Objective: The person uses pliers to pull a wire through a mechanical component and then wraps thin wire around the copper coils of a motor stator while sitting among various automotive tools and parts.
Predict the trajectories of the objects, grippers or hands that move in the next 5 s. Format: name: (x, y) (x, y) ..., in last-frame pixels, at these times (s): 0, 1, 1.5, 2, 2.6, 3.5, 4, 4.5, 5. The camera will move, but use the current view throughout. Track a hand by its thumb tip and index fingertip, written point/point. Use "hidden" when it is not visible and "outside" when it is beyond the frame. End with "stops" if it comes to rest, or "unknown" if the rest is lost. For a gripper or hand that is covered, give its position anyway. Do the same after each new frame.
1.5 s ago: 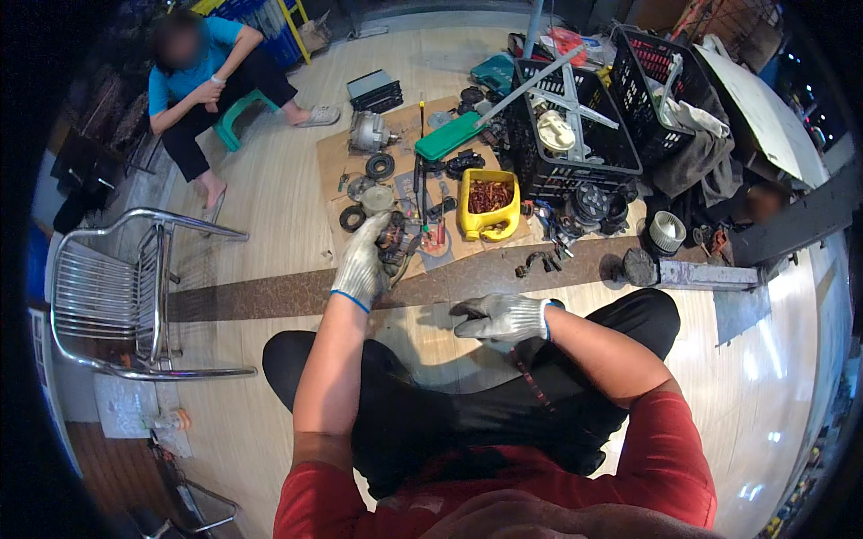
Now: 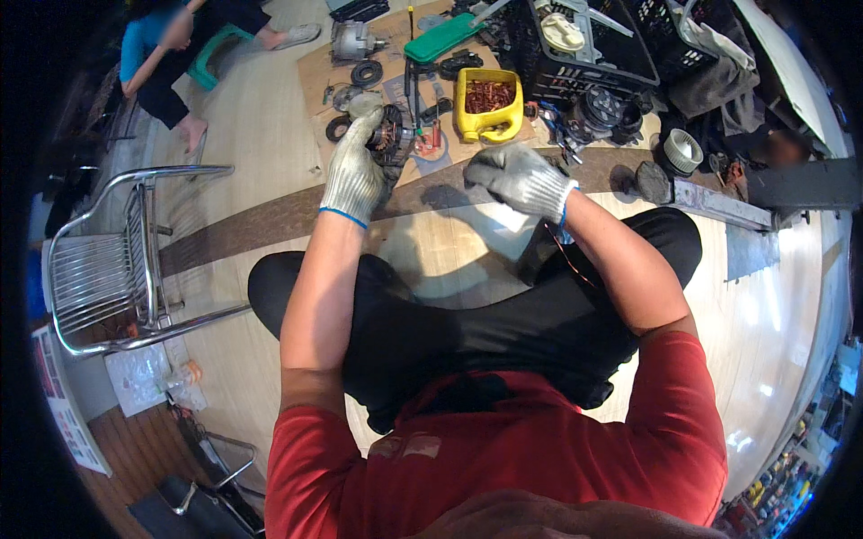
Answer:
round motor stator with copper coils: (390, 136) (366, 135) (409, 146) (405, 148) (395, 145) (365, 130) (406, 143) (411, 145) (398, 143)
thin copper wire strand: (569, 259) (553, 290) (549, 293) (564, 265) (568, 281) (565, 310) hidden hidden hidden
left hand: (375, 113)/(383, 109) (346, 108)/(359, 110) (404, 122)/(404, 118) (404, 123)/(404, 118) (382, 115)/(392, 117) (349, 107)/(359, 106) (398, 118)/(397, 111) (417, 128)/(402, 119) (385, 117)/(395, 114)
right hand: (473, 178)/(477, 182) (445, 229)/(448, 226) (437, 205)/(427, 192) (481, 155)/(475, 158) (471, 197)/(445, 183) (456, 239)/(459, 245) (436, 214)/(434, 191) (476, 147)/(468, 152) (463, 199)/(464, 203)

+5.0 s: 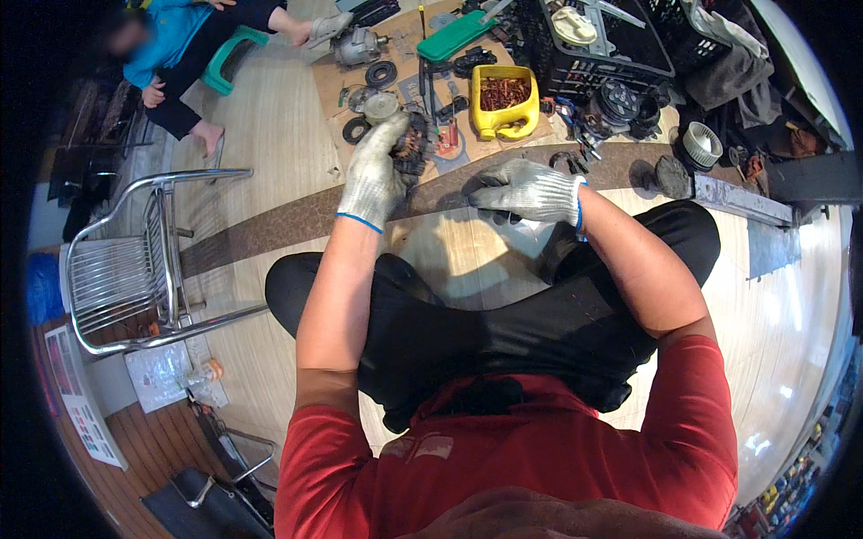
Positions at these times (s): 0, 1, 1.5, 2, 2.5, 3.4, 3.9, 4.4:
round motor stator with copper coils: (411, 143) (438, 153) (440, 148) (445, 157) (436, 155) (413, 140) (405, 140) (379, 130)
thin copper wire strand: hidden (581, 280) (615, 248) (603, 289) (583, 279) (549, 262) hidden hidden
left hand: (397, 117)/(407, 114) (436, 129)/(438, 127) (437, 130)/(438, 123) (452, 133)/(452, 130) (431, 139)/(439, 130) (410, 119)/(404, 117) (398, 117)/(410, 106) (357, 108)/(372, 108)
right hand: (477, 198)/(479, 202) (458, 201)/(452, 197) (502, 137)/(501, 155) (489, 164)/(497, 169) (497, 166)/(487, 161) (467, 190)/(466, 204) (518, 139)/(519, 149) (517, 163)/(519, 172)

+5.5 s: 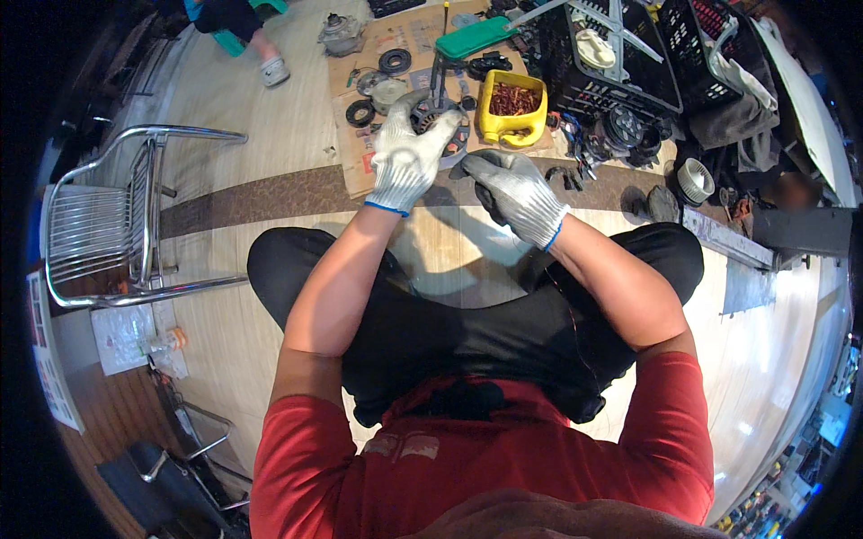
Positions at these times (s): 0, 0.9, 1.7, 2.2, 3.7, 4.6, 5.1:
round motor stator with copper coils: (440, 127) (417, 90) (331, 103) (315, 151) (344, 159) (435, 185) (404, 137)
yellow-handled pliers: hidden hidden hidden hidden hidden (466, 147) (483, 98)
thin copper wire strand: (572, 317) (614, 275) (549, 335) stops
left hand: (457, 113)/(424, 93) (445, 79)/(421, 85) (296, 74)/(314, 60) (271, 144)/(298, 126) (309, 150)/(326, 130) (415, 156)/(446, 132) (381, 121)/(391, 110)
right hand: (466, 163)/(460, 176) (637, 491)/(636, 492) (686, 188)/(689, 163) (549, 189)/(557, 188) (520, 139)/(525, 137) (479, 158)/(441, 140) (493, 118)/(489, 82)

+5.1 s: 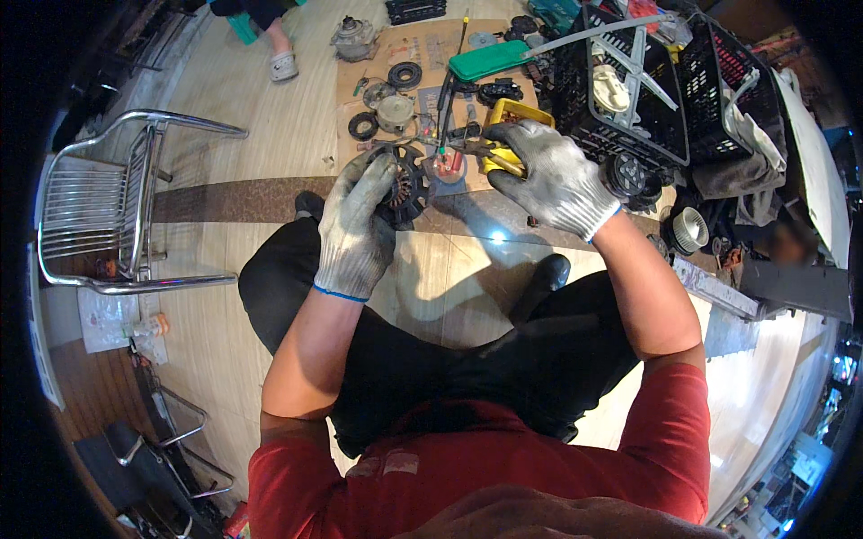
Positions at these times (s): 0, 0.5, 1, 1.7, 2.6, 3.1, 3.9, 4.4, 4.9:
round motor stator with copper coils: (402, 185) (400, 188) (402, 186) (402, 191) (389, 187) (385, 179) (385, 182) (389, 180) (394, 179)
yellow-handled pliers: (488, 151) (467, 177) (462, 180) (457, 183) (453, 198) (444, 199) (441, 190) (451, 192) (451, 190)
right hand: (496, 174)/(498, 133) (479, 191)/(475, 136) (483, 192)/(474, 138) (479, 194)/(474, 146) (447, 221)/(461, 180) (432, 227)/(448, 202) (434, 210)/(464, 200) (456, 206)/(476, 176) (456, 204)/(475, 171)

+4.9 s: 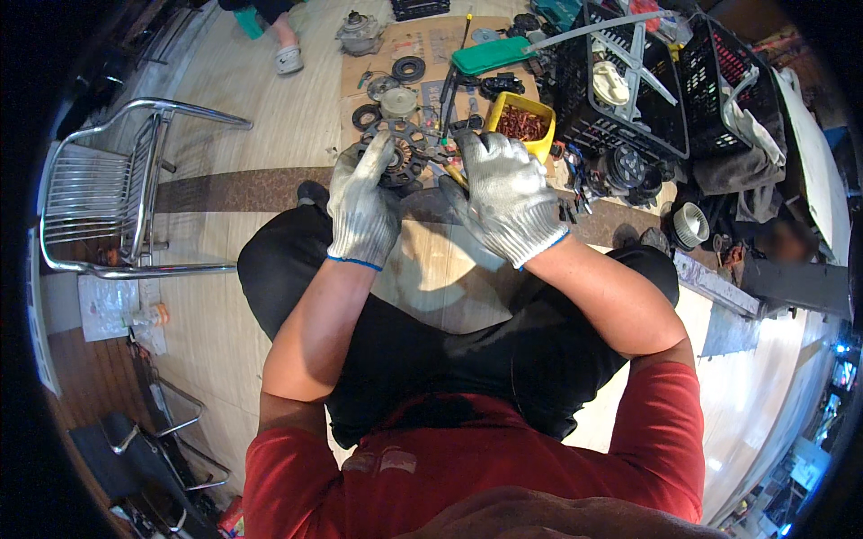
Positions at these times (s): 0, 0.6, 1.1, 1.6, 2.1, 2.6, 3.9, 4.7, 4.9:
round motor stator with copper coils: (395, 159) (399, 163) (404, 165) (402, 164) (400, 166) (413, 160) (436, 217) (440, 210) (448, 197)
left hand: (384, 140)/(391, 130) (395, 141)/(399, 133) (395, 146)/(401, 134) (397, 140)/(403, 135) (394, 147)/(399, 138) (406, 147)/(404, 140) (428, 200)/(435, 204) (434, 193)/(437, 193) (440, 179)/(445, 178)
right hand: (455, 183)/(474, 151) (449, 180)/(468, 146) (451, 187)/(466, 171) (455, 187)/(470, 145) (457, 182)/(479, 170) (473, 174)/(473, 164) (514, 209)/(528, 205) (515, 159)/(524, 156) (475, 150)/(490, 153)

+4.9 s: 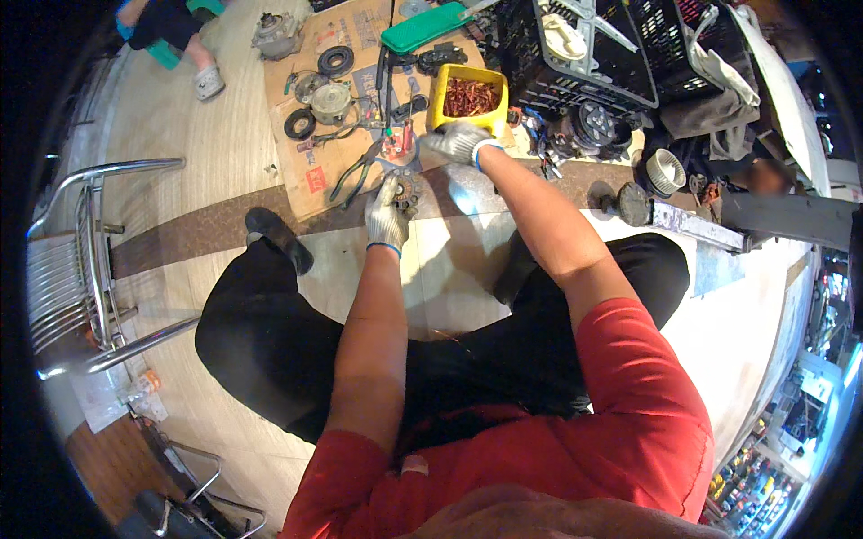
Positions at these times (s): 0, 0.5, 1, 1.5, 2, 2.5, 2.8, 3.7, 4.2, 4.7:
round motor stator with copper coils: (403, 193) (428, 172) (438, 109) outside stops
thin copper wire strand: (450, 338) (450, 338) (450, 338) (450, 338) (399, 337) (304, 329) (311, 340) (389, 51) (484, 335) (487, 324)
left hand: (391, 178)/(396, 175) (386, 179)/(400, 185) (390, 193)/(393, 199) (388, 188)/(395, 189) (279, 75)/(304, 69) (310, 42)/(327, 50) (365, 29)/(354, 29) outside outside outside
right hand: (423, 138)/(439, 136) (430, 156)/(437, 167) (442, 80)/(438, 90) (359, 184)/(365, 183) (442, 217)/(445, 196) (360, 323)/(334, 306) (354, 384)/(323, 366) (437, 48)/(431, 59) (412, 46)/(399, 66) (436, 38)/(435, 34)

